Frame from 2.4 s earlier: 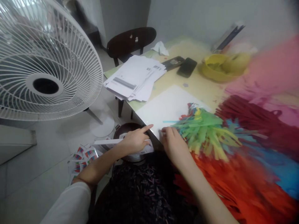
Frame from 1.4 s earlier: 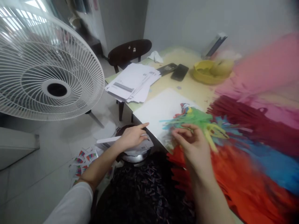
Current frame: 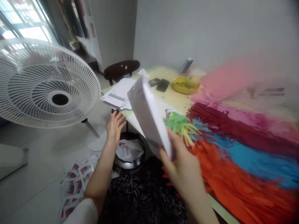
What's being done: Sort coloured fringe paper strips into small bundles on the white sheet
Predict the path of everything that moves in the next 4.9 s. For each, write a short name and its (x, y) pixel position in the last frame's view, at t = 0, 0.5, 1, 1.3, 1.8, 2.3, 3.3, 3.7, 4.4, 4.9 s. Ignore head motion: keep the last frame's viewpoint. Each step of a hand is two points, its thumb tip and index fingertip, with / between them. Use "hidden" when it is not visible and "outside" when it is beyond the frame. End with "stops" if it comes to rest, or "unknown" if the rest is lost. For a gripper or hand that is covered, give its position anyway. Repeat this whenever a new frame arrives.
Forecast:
white packet printed with a tassel garland: (149, 118) (144, 124) (148, 119) (151, 118) (157, 122) (157, 123) (169, 131) (170, 118) (163, 110) (188, 116)
bundle of multicoloured paper tassels: (179, 125) (171, 127) (175, 126) (180, 163) (160, 165) (159, 154) hidden hidden hidden hidden
left hand: (113, 113)/(117, 110) (145, 130)/(143, 120) (144, 136)/(150, 131) (148, 132)/(153, 126) (155, 138)/(160, 133) (155, 140)/(160, 134) (166, 147)/(172, 141) (169, 151)/(177, 144) (156, 102)/(154, 100) (171, 128)/(168, 118)
right hand: (157, 148)/(158, 129) (168, 120)/(173, 111) (181, 120)/(180, 106) (190, 158)/(182, 136) (167, 145)/(158, 140) (165, 154)/(157, 145) (167, 149)/(157, 140) (186, 163)/(182, 149) (172, 125)/(170, 122) (185, 127)/(186, 125)

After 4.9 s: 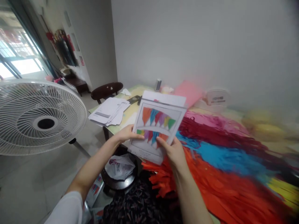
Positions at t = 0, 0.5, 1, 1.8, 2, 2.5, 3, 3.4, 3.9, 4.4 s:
white packet printed with a tassel garland: (156, 128) (185, 182) (190, 222) (177, 221) (178, 223) outside outside outside outside outside
left hand: (146, 139)/(146, 131) (174, 193)/(166, 171) outside/(166, 210) (161, 181)/(156, 177) (160, 181)/(156, 179) (164, 186)/(161, 171) (162, 187)/(166, 189) (169, 193)/(173, 190) (170, 193)/(173, 192) (167, 200)/(175, 201)
right hand: (156, 137)/(160, 135) (184, 203)/(184, 193) (227, 218)/(239, 215) (206, 214)/(205, 213) (206, 216)/(205, 218) (204, 217)/(209, 218) (207, 222)/(202, 219) (201, 218)/(194, 210) (204, 220)/(195, 214) outside/(198, 221)

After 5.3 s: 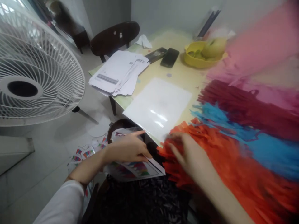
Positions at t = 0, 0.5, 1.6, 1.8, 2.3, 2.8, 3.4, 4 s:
white packet printed with a tassel garland: (135, 168) (138, 160) (138, 162) (138, 163) (154, 183) outside outside outside
left hand: (148, 160)/(149, 161) (152, 155)/(154, 156) (155, 154)/(156, 155) (154, 155)/(155, 155) (164, 162)/(166, 154) (197, 197)/(196, 187) (201, 203)/(204, 190) (214, 223)/(211, 201)
right hand: (171, 142)/(171, 138) (161, 134)/(159, 133) (160, 135)/(155, 132) (161, 136)/(158, 133) (227, 174)/(251, 164) (213, 206)/(222, 199) (214, 204)/(219, 192) (219, 221)/(217, 222)

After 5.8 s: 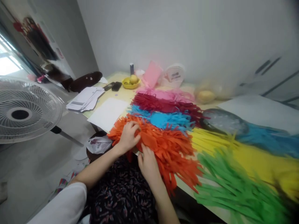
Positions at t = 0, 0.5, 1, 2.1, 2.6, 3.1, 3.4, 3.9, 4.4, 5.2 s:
orange fringed paper sheet: (149, 142) (138, 131) (124, 119) (132, 128) (136, 129) (134, 126) (136, 129) (136, 130) (133, 128) (133, 129)
left hand: (138, 134)/(140, 133) (125, 121)/(125, 120) (112, 107)/(112, 106) (120, 125)/(130, 122) (124, 119)/(135, 118) (121, 128)/(138, 116) (133, 128)/(133, 129) (132, 129)/(129, 127) (128, 129)/(125, 126) (132, 130)/(126, 127)
right hand: (141, 153)/(138, 144) (144, 144)/(146, 144) (159, 147)/(171, 141) (148, 139)/(143, 127) (156, 135)/(151, 125) (161, 136)/(148, 132) (159, 135)/(146, 136) (147, 131)/(149, 125) (144, 128)/(150, 136) (141, 132)/(150, 140)

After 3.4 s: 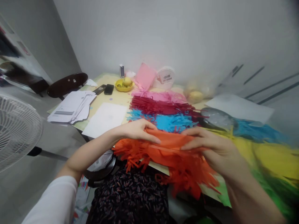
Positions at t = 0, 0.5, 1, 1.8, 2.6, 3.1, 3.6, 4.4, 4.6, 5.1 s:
left hand: (163, 144)/(156, 142) (156, 142)/(150, 140) (152, 145)/(143, 139) (158, 145)/(146, 141) (161, 146)/(150, 142) (150, 138)/(158, 139) (160, 140)/(152, 142) (161, 144)/(157, 145) (161, 146)/(155, 145) (159, 137)/(161, 141)
right hand: (195, 148)/(181, 152) (180, 145)/(175, 135) (174, 141)/(179, 149) (170, 146)/(181, 153) (171, 146)/(181, 156) (183, 152)/(182, 149) (181, 146)/(183, 148) (174, 151)/(174, 154) (176, 149)/(177, 153) (182, 149)/(183, 153)

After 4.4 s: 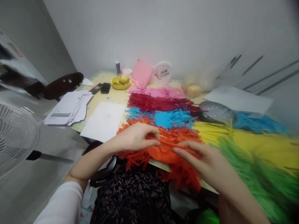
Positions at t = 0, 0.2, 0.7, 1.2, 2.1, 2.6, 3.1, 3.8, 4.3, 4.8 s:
orange fringed paper sheet: (166, 147) (166, 145) (167, 143) (165, 144) (166, 145) (165, 149) (158, 149) (172, 130) (158, 127) (144, 133)
left hand: (159, 143)/(156, 144) (160, 145)/(153, 144) (157, 137)/(159, 140) (158, 140)/(143, 140) (153, 143)/(161, 145) (158, 150)/(163, 146) (153, 147)/(158, 147) (171, 126)/(175, 124) (163, 120)/(161, 122) (152, 123)/(150, 126)
right hand: (173, 149)/(173, 152) (175, 147)/(177, 151) (181, 147)/(182, 151) (178, 147)/(177, 151) (176, 145)/(177, 145) (175, 155)/(170, 158) (159, 152)/(157, 157) (173, 129)/(169, 126) (204, 101)/(207, 105) unknown

